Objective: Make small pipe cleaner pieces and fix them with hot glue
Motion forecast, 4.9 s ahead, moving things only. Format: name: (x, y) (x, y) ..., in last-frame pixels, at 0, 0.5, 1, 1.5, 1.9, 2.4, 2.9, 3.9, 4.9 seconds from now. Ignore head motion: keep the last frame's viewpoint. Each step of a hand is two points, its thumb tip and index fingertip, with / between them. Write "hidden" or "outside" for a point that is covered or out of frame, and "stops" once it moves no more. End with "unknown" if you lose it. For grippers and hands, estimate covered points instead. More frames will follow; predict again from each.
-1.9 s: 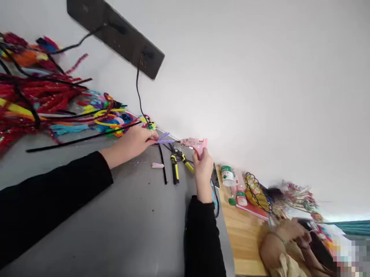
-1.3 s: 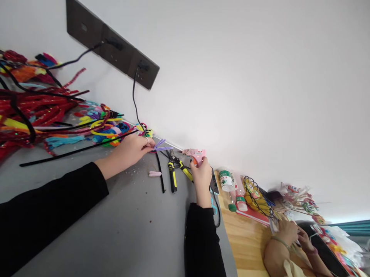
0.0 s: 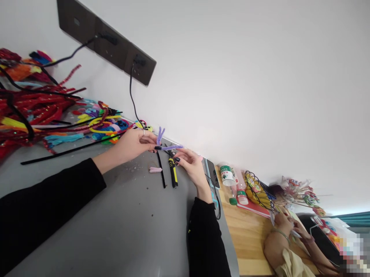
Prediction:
purple pipe cleaner piece: (165, 144) (169, 158) (170, 162) (169, 162) (172, 160) (177, 154) stops
left hand: (156, 146)/(157, 145) (163, 164)/(161, 159) (162, 170)/(163, 168) (160, 172)/(161, 171) (162, 170)/(166, 167) (169, 163)/(169, 159) (170, 160)/(170, 159) (173, 159)/(171, 156) (172, 159)/(176, 159)
right hand: (175, 158)/(175, 150) (171, 172)/(165, 151) (175, 173)/(162, 156) (171, 165)/(164, 158) (173, 159)/(169, 158) (178, 152)/(176, 151) (173, 152)/(173, 151) (175, 149)/(175, 152) (176, 148)/(176, 153)

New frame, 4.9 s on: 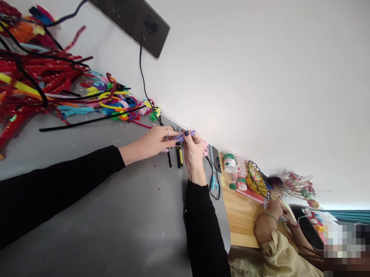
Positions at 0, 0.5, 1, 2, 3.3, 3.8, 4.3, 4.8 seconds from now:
left hand: (180, 141)/(184, 141) (178, 138)/(182, 138) (178, 136)/(180, 140) (174, 135)/(180, 138) stops
right hand: (185, 130)/(184, 136) (189, 133)/(181, 130) (193, 131)/(184, 131) (190, 132)/(188, 135) (190, 135)/(189, 134) stops

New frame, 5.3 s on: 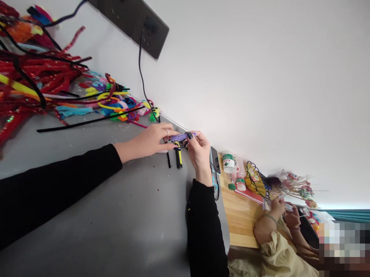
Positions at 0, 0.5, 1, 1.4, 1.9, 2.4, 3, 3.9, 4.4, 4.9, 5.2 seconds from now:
left hand: (177, 144)/(181, 139) (174, 140)/(178, 133) (174, 136)/(178, 134) (174, 136)/(178, 135) (177, 128)/(170, 140) (177, 131)/(178, 128) (179, 135)/(178, 132) (175, 134)/(178, 133) (173, 129)/(176, 130) (172, 134)/(173, 136) (170, 134)/(170, 136)
right hand: (189, 135)/(188, 137) (188, 132)/(188, 138) (186, 132)/(186, 136) (185, 132)/(187, 138) (186, 132)/(186, 134) (188, 132)/(187, 133) (189, 132)/(190, 132) (190, 132)/(190, 133) (188, 133)/(188, 132) (175, 139)/(173, 137) (174, 139)/(170, 138)

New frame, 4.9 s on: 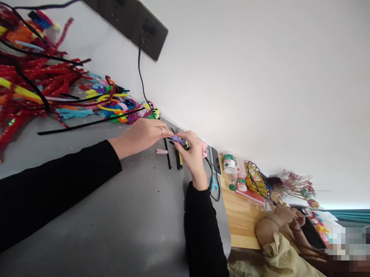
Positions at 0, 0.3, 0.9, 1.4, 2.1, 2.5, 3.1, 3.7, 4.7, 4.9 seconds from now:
purple pipe cleaner piece: (178, 139) (176, 141) (175, 141) (174, 141) (174, 140) (173, 141) (172, 144) (172, 144) hidden hidden
left hand: (171, 135)/(173, 137) (170, 135)/(170, 137) (169, 135)/(169, 139) (169, 136)/(169, 140) (172, 139)/(173, 140) (172, 137)/(171, 140) (170, 139)/(168, 145) (171, 141)/(169, 145) stops
right hand: (175, 140)/(173, 138) (174, 139)/(170, 139) (173, 139)/(168, 141) (170, 140)/(167, 140) (173, 139)/(169, 142) (172, 140)/(168, 141) (168, 145)/(167, 144) (171, 144)/(169, 148) stops

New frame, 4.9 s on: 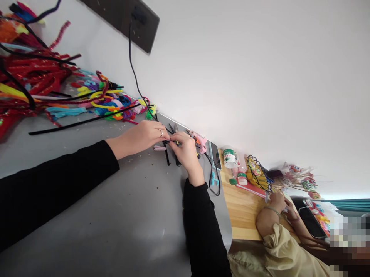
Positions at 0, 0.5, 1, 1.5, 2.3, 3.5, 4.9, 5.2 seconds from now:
purple pipe cleaner piece: hidden (170, 140) (170, 136) (172, 134) (172, 129) (173, 127) (165, 126) (166, 125)
left hand: (169, 138)/(168, 141) (167, 134)/(167, 137) (168, 129)/(167, 135) (168, 127)/(169, 131) (164, 122)/(167, 124) (164, 123)/(166, 121) (168, 128)/(170, 128) (168, 128)/(170, 126)
right hand: (170, 141)/(166, 144) (167, 140)/(164, 136) (170, 138)/(167, 140) (170, 137)/(167, 131) (172, 135)/(172, 127) (178, 132)/(179, 131) (176, 131)/(174, 133) (175, 132)/(177, 124)

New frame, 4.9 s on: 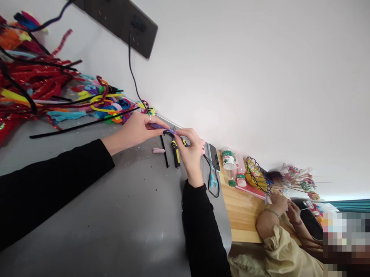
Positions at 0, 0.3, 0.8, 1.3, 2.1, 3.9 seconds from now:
purple pipe cleaner piece: (164, 129) (164, 128) (164, 126) (162, 123) (130, 94) (163, 147)
left hand: (166, 131)/(169, 130) (167, 130)/(169, 129) (165, 129)/(168, 127) (164, 125)/(167, 123) (147, 107)/(150, 103) (158, 148)/(157, 136)
right hand: (175, 134)/(173, 135) (173, 134)/(175, 127) (173, 136)/(173, 126) (184, 137)/(177, 132) (203, 136)/(200, 130) (196, 134)/(190, 134)

